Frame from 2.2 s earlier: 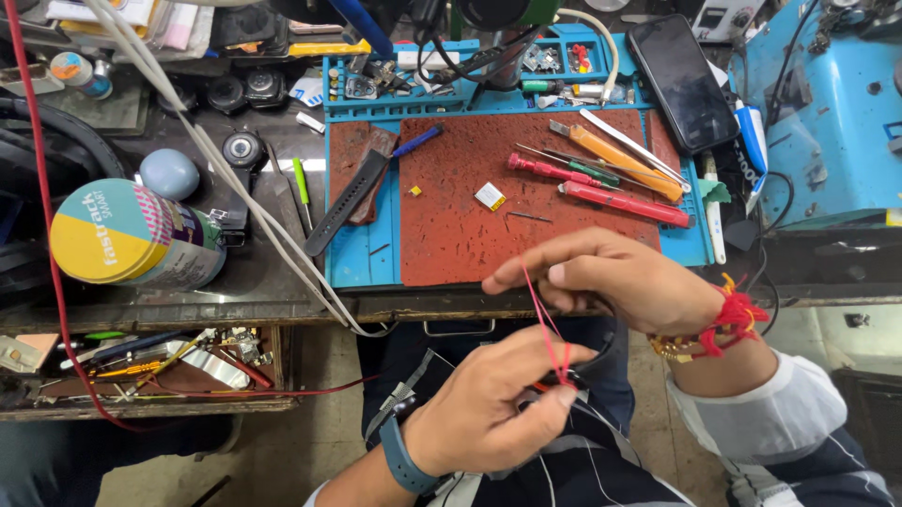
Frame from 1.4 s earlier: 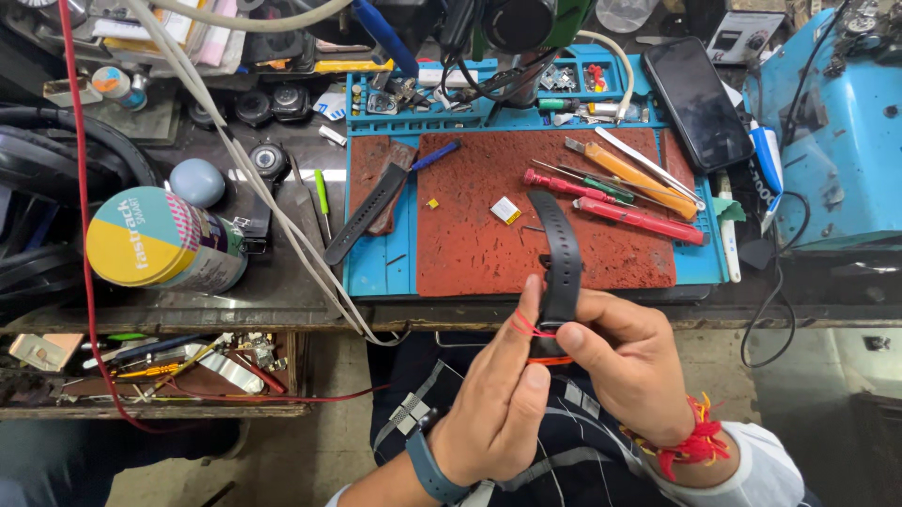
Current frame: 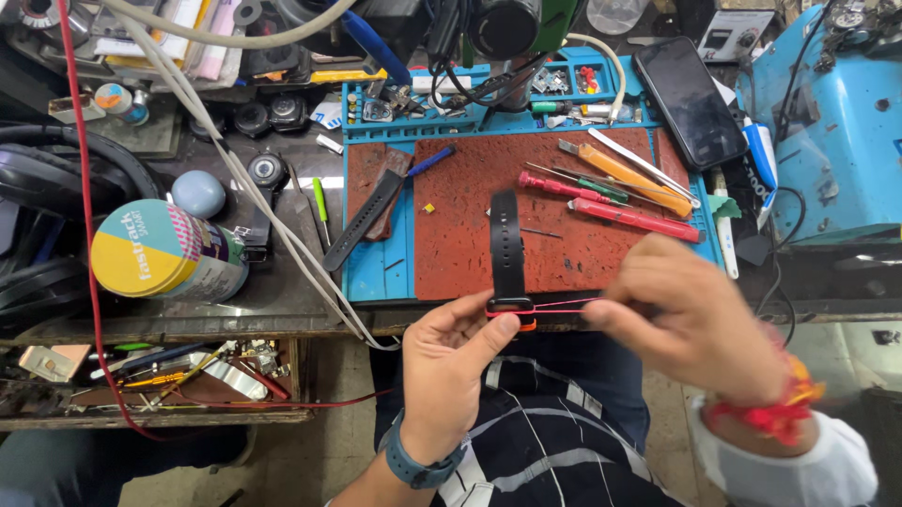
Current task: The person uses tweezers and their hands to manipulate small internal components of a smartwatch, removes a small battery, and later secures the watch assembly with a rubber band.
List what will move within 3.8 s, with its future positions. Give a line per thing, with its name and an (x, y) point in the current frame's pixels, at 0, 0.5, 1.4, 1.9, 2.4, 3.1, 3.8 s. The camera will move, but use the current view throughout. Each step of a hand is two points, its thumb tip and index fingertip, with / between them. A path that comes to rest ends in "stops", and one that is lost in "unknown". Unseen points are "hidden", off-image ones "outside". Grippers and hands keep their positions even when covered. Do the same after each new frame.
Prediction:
square black smartwatch with strap: (510, 311) (506, 293) (552, 350) (536, 343) (531, 334) (512, 322) (553, 364)
pink rubber band: (543, 307) (562, 284) (554, 341) (536, 346) (531, 336) (522, 319) (565, 365)
left hand: (511, 322)/(505, 289) (502, 312)/(481, 276) (557, 371)/(550, 341) (540, 363)/(533, 328) (533, 353)/(521, 322) (519, 356)/(506, 295) (545, 401)/(550, 335)
right hand: (593, 319)/(619, 318) (676, 274)/(643, 228) (565, 334)/(574, 320) (572, 316)/(577, 290) (559, 316)/(574, 270) (607, 295)/(615, 249) (570, 399)/(558, 328)

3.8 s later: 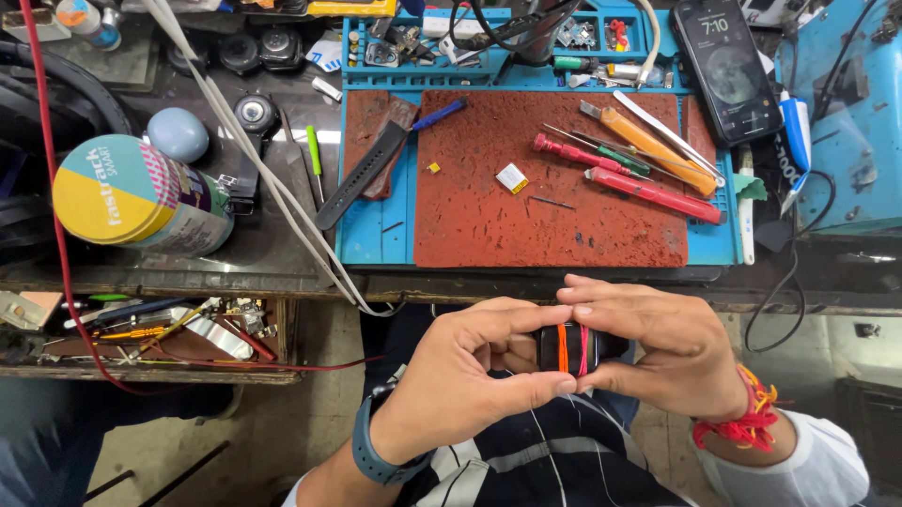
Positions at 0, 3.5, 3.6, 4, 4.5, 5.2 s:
red utility knife: (654, 194) (654, 194) (654, 194) (654, 194) (654, 194) (643, 169)
orange utility knife: (657, 151) (657, 151) (657, 151) (657, 151) (657, 151) (665, 115)
silver tweezers: (667, 137) (667, 137) (667, 137) (667, 137) (667, 137) (673, 111)
right hand: (583, 386)/(579, 308) (576, 171)/(583, 164) (597, 144)/(605, 136) (718, 17)/outside (708, 13)/outside (682, 134)/(687, 112)

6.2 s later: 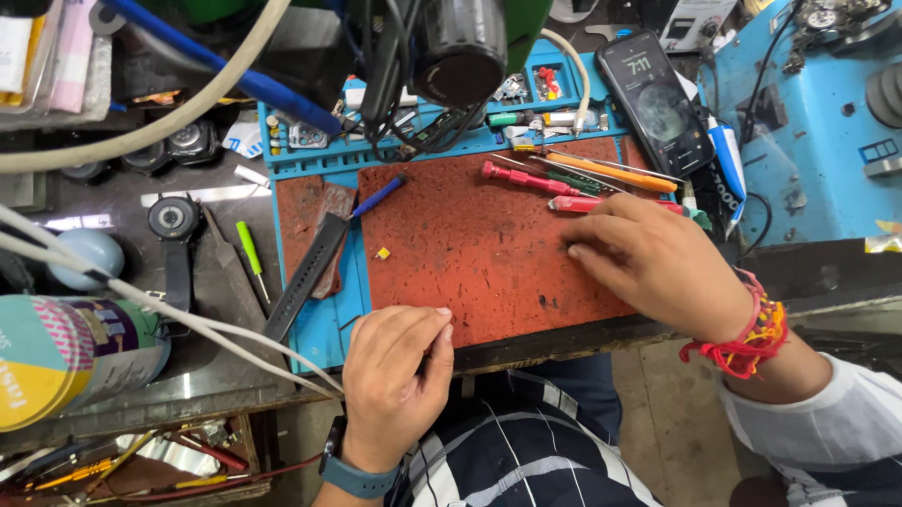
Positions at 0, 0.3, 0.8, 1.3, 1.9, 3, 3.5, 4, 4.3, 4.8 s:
black perforated watch strap: (306, 276) (306, 276) (306, 276) (306, 276) (306, 276) (332, 242) (337, 277) (550, 305) (598, 259) (591, 280)
round black smartwatch: (173, 218) (173, 218) (173, 218) (173, 218) (173, 218) (173, 218) (173, 218) (173, 218) (173, 218) (152, 248)
left hand: (447, 330)/(443, 315) (424, 352)/(420, 341) (390, 417)/(382, 405) (385, 438)/(377, 430) (425, 415)/(421, 409) (257, 366)/(231, 327) (284, 403)/(236, 379) outside outside (101, 274)/(79, 265)
right hand: (583, 259)/(575, 238) (562, 280)/(559, 263) (346, 317)/(329, 300) (477, 231)/(471, 205) (634, 198)/(633, 172) (647, 275)/(638, 272) (637, 295)/(628, 290) (556, 351)/(542, 336) (615, 282)/(601, 266) (599, 314)/(579, 290)

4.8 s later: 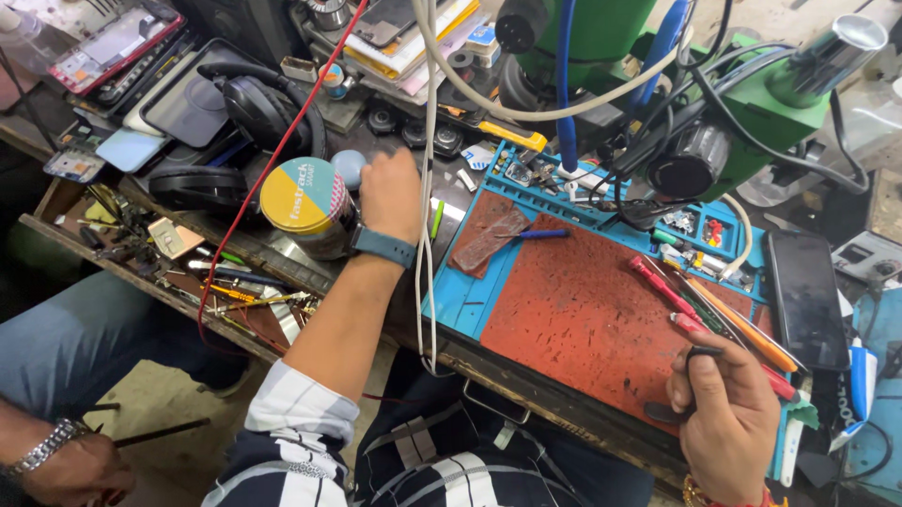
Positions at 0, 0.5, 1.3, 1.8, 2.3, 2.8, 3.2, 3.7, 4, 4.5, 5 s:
black perforated watch strap: (684, 383) (686, 381) (627, 356) (595, 343) (589, 329) (583, 332) (594, 335) (599, 337) stops
round black smartwatch: (396, 183) (381, 192) (546, 332) (541, 330) (543, 330) stops
left hand: (411, 171)/(408, 160) (392, 201)/(366, 168) (533, 351)/(532, 314) (528, 337)/(531, 295) (524, 330)/(528, 290) (509, 334)/(518, 298) (525, 331)/(540, 295) (529, 330)/(544, 294) (526, 328)/(537, 297) (523, 325)/(535, 294) (513, 331)/(526, 289)
right hand: (704, 361)/(697, 337) (703, 360)/(699, 339) (723, 421)/(736, 387) (573, 329)/(572, 312) (562, 312)/(558, 301) (556, 319)/(549, 308) (570, 321)/(564, 309) (569, 318)/(566, 310) (564, 318)/(570, 313) (564, 317)/(574, 315) (564, 311)/(570, 268)

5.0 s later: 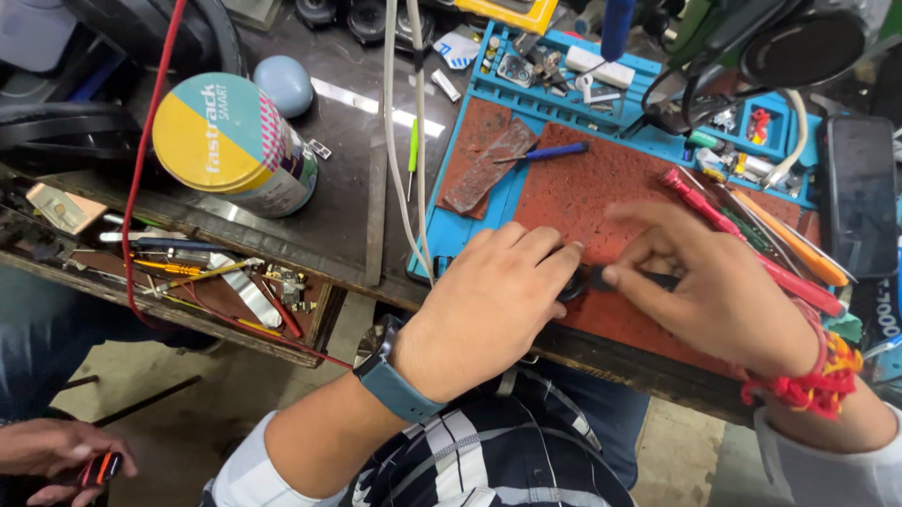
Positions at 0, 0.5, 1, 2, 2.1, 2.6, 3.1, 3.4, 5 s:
black perforated watch strap: (641, 279) (804, 265) (769, 278) (714, 300) stops
round black smartwatch: (574, 282) (585, 284) (591, 277) (548, 268) (548, 267) hidden hidden hidden (607, 288)
left hand: (557, 318)/(574, 258) (576, 321)/(599, 237) (578, 309)/(607, 225) (520, 286)/(547, 192) (521, 287)/(548, 194) (562, 287)/(597, 223) (596, 289)/(657, 220) (583, 295)/(638, 236) (585, 312)/(644, 221)
right hand: (622, 276)/(628, 214) (793, 254)/(847, 210) (658, 305)/(668, 276) (547, 298)/(559, 241) (550, 297)/(564, 242) (578, 301)/(593, 250) (603, 296)/(629, 247) (591, 303)/(622, 252) unknown

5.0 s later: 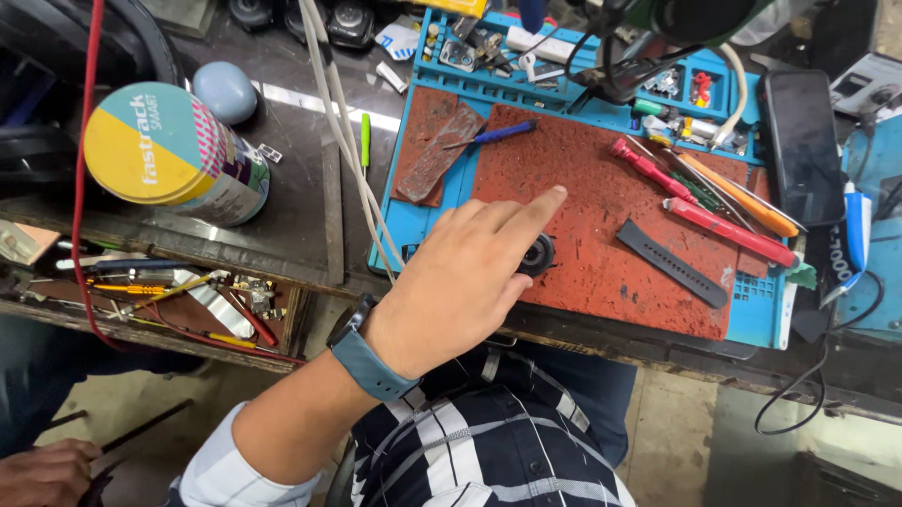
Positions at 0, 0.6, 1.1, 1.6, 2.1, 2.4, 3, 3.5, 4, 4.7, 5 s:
round black smartwatch: (536, 253) (556, 304) (549, 287) (546, 295) (518, 308) (505, 312) (498, 322) (495, 319) (497, 310) (507, 317) (500, 322)
left hand: (521, 281)/(559, 183) (538, 332)/(547, 252) (531, 327)/(531, 296) (526, 331)/(526, 299) (510, 340)/(497, 271) (501, 343)/(476, 264) (488, 343)/(463, 287) (481, 346)/(456, 288) (490, 339)/(459, 288) (495, 353)/(459, 266) (487, 355)/(452, 266)

